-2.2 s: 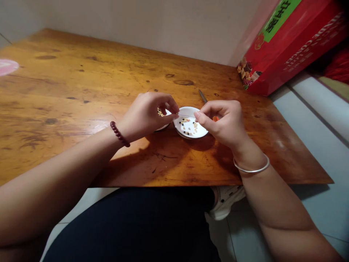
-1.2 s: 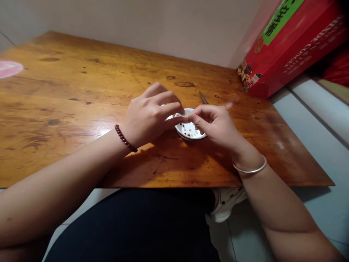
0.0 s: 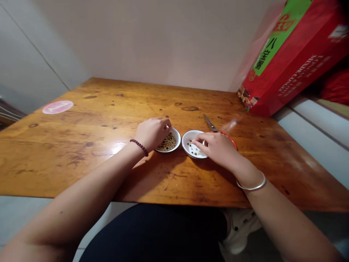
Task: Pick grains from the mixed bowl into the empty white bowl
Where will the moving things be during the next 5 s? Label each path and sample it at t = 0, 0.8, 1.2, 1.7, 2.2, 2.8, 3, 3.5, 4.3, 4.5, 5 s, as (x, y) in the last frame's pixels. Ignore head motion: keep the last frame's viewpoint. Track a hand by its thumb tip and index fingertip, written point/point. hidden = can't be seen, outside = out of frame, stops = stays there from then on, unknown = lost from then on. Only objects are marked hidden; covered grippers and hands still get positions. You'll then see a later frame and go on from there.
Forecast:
left hand: (169, 127)/(167, 128) (173, 139)/(173, 140) (173, 139)/(169, 142) (172, 138)/(167, 136) (173, 134)/(173, 134) (181, 134)/(182, 133) (181, 133)/(183, 133) (184, 135)/(184, 134) stops
right hand: (193, 142)/(196, 146) (197, 135)/(201, 141) (195, 133)/(199, 140) (201, 126)/(201, 130) (203, 124)/(203, 128) (199, 131)/(202, 137) (198, 135)/(203, 141) (196, 137)/(202, 143) stops

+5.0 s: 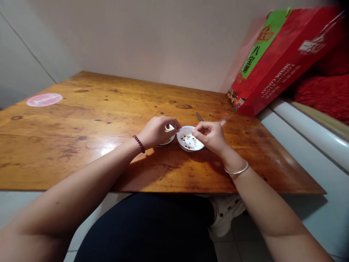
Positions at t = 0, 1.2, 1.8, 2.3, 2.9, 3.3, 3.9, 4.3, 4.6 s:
left hand: (178, 130)/(179, 130) (178, 122)/(176, 115) (169, 114)/(168, 108) (164, 119)/(163, 120) (162, 123)/(161, 125) (164, 130)/(163, 131) (166, 133)/(164, 134) (163, 131)/(163, 131) (167, 124)/(166, 125)
right hand: (189, 131)/(194, 137) (191, 132)/(193, 136) (190, 136)/(193, 140) (189, 134)/(191, 140) (188, 133)/(189, 138) (192, 130)/(192, 133) (193, 126)/(193, 130) (198, 118)/(197, 126) (201, 112)/(201, 122)

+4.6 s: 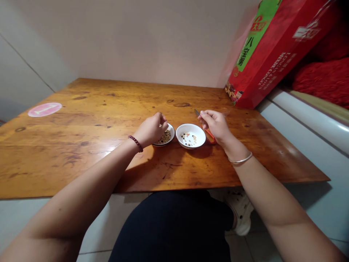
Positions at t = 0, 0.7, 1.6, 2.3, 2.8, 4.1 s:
small dark round grain: hidden (178, 128) (181, 127) (182, 126) (182, 127) (190, 128)
left hand: (165, 123)/(164, 124) (176, 130)/(177, 129) (179, 130)/(180, 129) (181, 130)/(180, 128) (182, 130)/(180, 128) (171, 114)/(170, 114)
right hand: (198, 109)/(199, 119) (194, 116)/(195, 125) (194, 118)/(196, 126) (198, 116)/(200, 126) (195, 118)/(198, 127) (190, 126)/(192, 131)

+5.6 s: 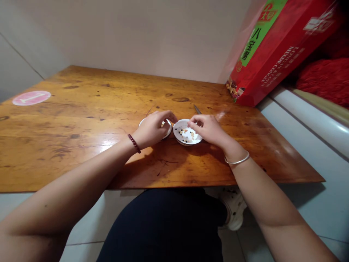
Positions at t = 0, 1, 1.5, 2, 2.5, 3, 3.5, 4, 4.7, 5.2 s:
left hand: (166, 124)/(175, 123) (169, 128)/(174, 130) (153, 124)/(157, 128) (157, 126)/(161, 130) (149, 128)/(149, 132) (155, 123)/(156, 124) (160, 127)/(158, 128) (163, 126)/(165, 125) (173, 127)/(173, 124) (173, 126)/(173, 124)
right hand: (188, 123)/(189, 129) (187, 123)/(189, 128) (187, 123)/(189, 129) (186, 125)/(188, 130) (185, 126)/(187, 131) (185, 126)/(188, 131) (186, 126)/(188, 130) (191, 115)/(191, 121) (188, 119)/(190, 126) (189, 119)/(191, 126)

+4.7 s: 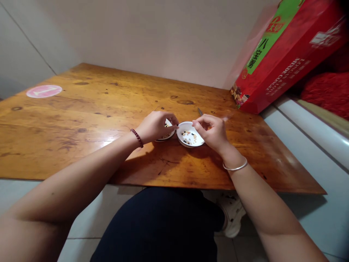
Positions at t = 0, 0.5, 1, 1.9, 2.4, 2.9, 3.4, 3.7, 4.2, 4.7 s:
small dark round grain: (177, 125) (178, 125) (178, 125) (178, 125) (179, 125) (181, 124) (182, 124) (182, 123) (187, 130) (187, 124)
left hand: (176, 128)/(176, 125) (177, 127)/(177, 125) (178, 127)/(177, 126) (177, 127)/(177, 125) (178, 127)/(177, 125) (182, 128)/(181, 125) (185, 129)/(181, 125) (187, 129)/(182, 125) (191, 134)/(184, 129) (191, 128)/(186, 125)
right hand: (193, 122)/(194, 128) (193, 121)/(194, 128) (192, 121)/(194, 128) (193, 120)/(196, 128) (192, 121)/(194, 128) (197, 119)/(197, 127) (199, 118)/(199, 127) (201, 116)/(201, 126) (211, 110)/(209, 121) (213, 111)/(210, 122)

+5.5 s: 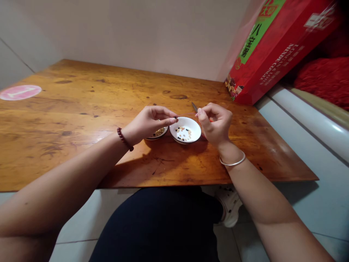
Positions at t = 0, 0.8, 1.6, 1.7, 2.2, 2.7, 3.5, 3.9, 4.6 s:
small dark round grain: (177, 119) (178, 121) (193, 107) (190, 113) (189, 121) (182, 129) hidden hidden hidden
left hand: (182, 123)/(177, 120) (178, 123)/(177, 121) (171, 116)/(167, 111) (168, 113)/(164, 109) (164, 109)/(159, 104) (163, 108)/(159, 104) (170, 124)/(173, 121) (170, 122)/(167, 113) (174, 126)/(170, 119)
right hand: (197, 108)/(199, 120) (183, 119)/(184, 125) (191, 102)/(191, 114) (187, 108)/(189, 118) (187, 117)/(191, 125) (181, 126)/(185, 132) (180, 122)/(183, 127) (192, 107)/(192, 117) (187, 114)/(187, 121)

